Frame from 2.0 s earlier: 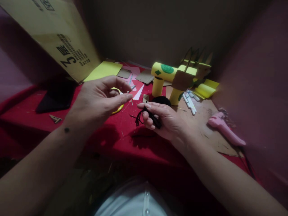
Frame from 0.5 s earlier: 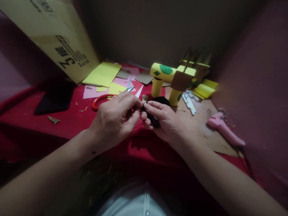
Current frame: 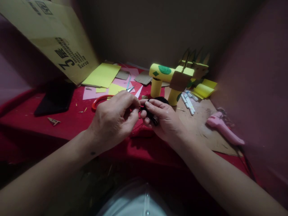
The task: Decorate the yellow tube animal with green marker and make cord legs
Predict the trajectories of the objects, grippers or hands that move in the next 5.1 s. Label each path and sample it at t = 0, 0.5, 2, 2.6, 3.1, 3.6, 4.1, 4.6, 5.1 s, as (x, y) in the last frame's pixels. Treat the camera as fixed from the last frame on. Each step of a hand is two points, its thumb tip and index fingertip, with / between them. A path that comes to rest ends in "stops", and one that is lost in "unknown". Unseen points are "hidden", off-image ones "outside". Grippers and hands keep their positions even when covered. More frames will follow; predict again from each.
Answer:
black cord bundle: (145, 112) (144, 110) (143, 110) (144, 110) (145, 110) (146, 112) (144, 111) (145, 110) (139, 114)
left hand: (137, 107)/(141, 112) (136, 102)/(137, 108) (136, 107)/(141, 106) (138, 109)/(143, 108) (138, 110)/(141, 109) (138, 114)/(144, 115) (135, 111)/(139, 114) (135, 110)/(139, 113) (133, 100)/(140, 93)
right hand: (143, 103)/(140, 103) (144, 101)/(141, 101) (144, 103)/(142, 101) (145, 102)/(142, 102) (147, 99)/(141, 102) (145, 100)/(141, 104) (145, 97)/(143, 101) (148, 94)/(143, 98) (139, 109)/(135, 108)

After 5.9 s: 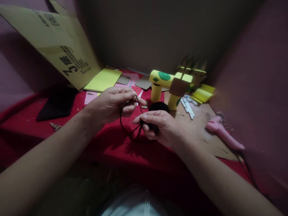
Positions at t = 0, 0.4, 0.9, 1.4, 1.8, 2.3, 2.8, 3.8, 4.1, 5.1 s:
black cord bundle: (141, 123) (142, 127) (141, 106) (152, 104) (152, 105) (153, 106) (153, 107) (155, 106) (155, 104) (149, 104)
left hand: (141, 97)/(138, 106) (139, 95)/(131, 98) (145, 86)/(141, 92) (148, 91)/(147, 91) (151, 108)/(151, 109) (153, 107)/(149, 111) (153, 109)/(148, 114) (151, 107)/(154, 103) (151, 106)/(153, 103) (145, 108)/(139, 108)
right hand: (140, 117)/(137, 123) (140, 121)/(138, 127) (148, 103)/(144, 104) (160, 101)/(154, 99) (162, 102)/(156, 98) (152, 105)/(152, 102) (148, 107)/(154, 100) (152, 107)/(154, 102) (153, 108)/(155, 102) (162, 103)/(158, 98)

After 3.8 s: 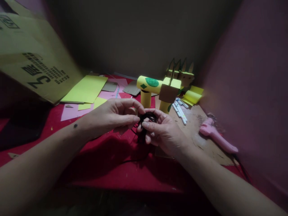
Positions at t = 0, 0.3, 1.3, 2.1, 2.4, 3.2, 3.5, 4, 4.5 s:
black cord bundle: (144, 119) (144, 116) (138, 118) (136, 126) (134, 121) (133, 117) (135, 123) (134, 129) (132, 127)
left hand: (140, 120)/(143, 116) (140, 119)/(142, 116) (132, 123)/(126, 122) (133, 130)/(126, 128) (135, 118)/(125, 118) (136, 112)/(126, 115) (138, 120)/(131, 123) (139, 127)/(133, 129) (138, 123)/(133, 123)
right hand: (141, 123)/(143, 114) (141, 124)/(144, 114) (151, 116)/(147, 109) (138, 120)/(144, 128) (139, 123)/(145, 131) (137, 125)/(138, 131) (137, 121)/(137, 117) (134, 123)/(143, 135) (136, 126)/(143, 134)

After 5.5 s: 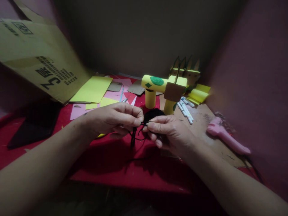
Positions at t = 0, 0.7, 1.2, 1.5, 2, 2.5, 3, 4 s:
black cord bundle: (139, 128) (139, 117) (147, 98) (152, 118) (153, 116) (157, 116) (151, 116) (150, 114)
left hand: (143, 125)/(138, 126) (144, 112)/(133, 115) (143, 96)/(142, 98) (145, 118)/(152, 118) (146, 122)/(151, 119) (148, 121)/(154, 120) (143, 116)/(144, 117) (145, 110)/(145, 115)
right hand: (143, 125)/(144, 129) (138, 128)/(138, 136) (145, 125)/(135, 132) (156, 112)/(151, 128) (154, 115)/(154, 122) (154, 109)/(156, 117) (157, 109)/(159, 114) (154, 112)/(146, 122)

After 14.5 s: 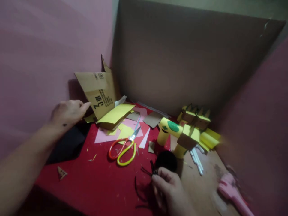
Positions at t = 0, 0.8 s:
black cord bundle: (151, 172) (161, 174)
right hand: (149, 172)/(155, 185) (157, 179)/(160, 188)

